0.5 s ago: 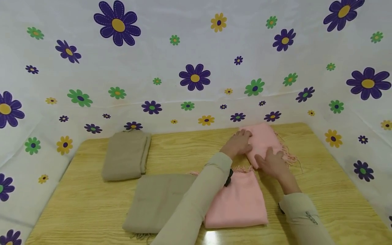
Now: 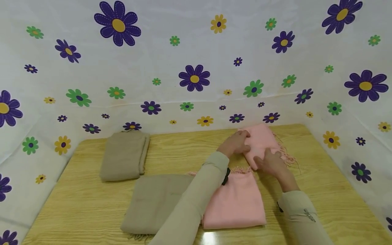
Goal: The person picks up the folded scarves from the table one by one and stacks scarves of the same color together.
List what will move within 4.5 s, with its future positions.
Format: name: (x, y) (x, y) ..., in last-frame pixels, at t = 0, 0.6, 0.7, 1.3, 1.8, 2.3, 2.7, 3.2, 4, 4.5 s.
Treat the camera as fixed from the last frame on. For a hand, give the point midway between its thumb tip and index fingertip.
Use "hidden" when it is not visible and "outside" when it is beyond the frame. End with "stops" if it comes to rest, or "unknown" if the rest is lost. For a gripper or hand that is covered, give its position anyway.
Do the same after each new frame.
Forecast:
left hand: (240, 140) (239, 141) (239, 141) (239, 141) (238, 142) (236, 144) (236, 145) (234, 146) (235, 141) (234, 141)

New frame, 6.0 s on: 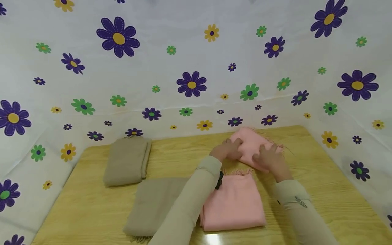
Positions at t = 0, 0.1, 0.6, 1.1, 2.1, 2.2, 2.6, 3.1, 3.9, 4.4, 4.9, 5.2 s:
right hand: (249, 148) (248, 147) (246, 147) (245, 146) (244, 147) (244, 148) (244, 149) (243, 150) (242, 149) (241, 150) (244, 147) (244, 146)

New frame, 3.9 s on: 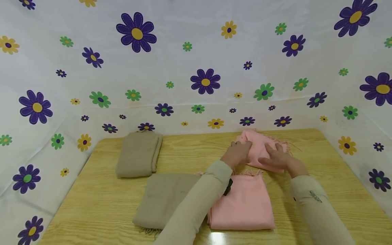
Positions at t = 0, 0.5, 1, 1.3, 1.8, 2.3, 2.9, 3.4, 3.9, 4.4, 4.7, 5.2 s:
left hand: (241, 150) (241, 148) (243, 142) (243, 142) (241, 143) (239, 145) (239, 143) (238, 145) (237, 146) (237, 146) (237, 145) (240, 144)

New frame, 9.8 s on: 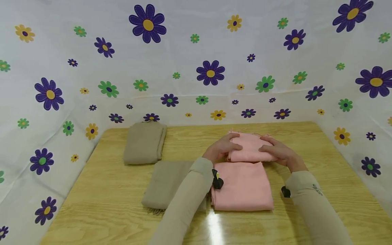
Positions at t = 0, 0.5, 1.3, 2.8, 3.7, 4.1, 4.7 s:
folded pink scarf: (251, 148) (250, 148) (250, 151) (249, 152) (248, 158) (249, 160) (246, 165)
left hand: (233, 140) (232, 140) (232, 142) (230, 143) (226, 147) (225, 149) (222, 153)
right hand: (249, 141) (248, 142) (247, 144) (247, 145) (248, 147) (252, 145) (250, 154)

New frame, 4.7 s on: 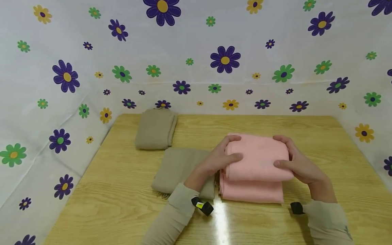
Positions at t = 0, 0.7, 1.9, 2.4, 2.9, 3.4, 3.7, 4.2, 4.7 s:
folded pink scarf: (257, 158) (257, 163) (256, 168) (256, 170) (255, 172) (254, 172) (253, 168) (253, 161) (253, 160)
folded pink scarf: (251, 182) (251, 182) (251, 182) (251, 182) (251, 182) (251, 181) (251, 176) (250, 169) (250, 168)
left hand: (233, 145) (233, 149) (232, 154) (232, 157) (231, 161) (230, 161) (230, 157) (228, 151) (227, 148)
right hand: (262, 147) (263, 159) (263, 165) (262, 167) (260, 169) (256, 169) (255, 164) (254, 155) (257, 152)

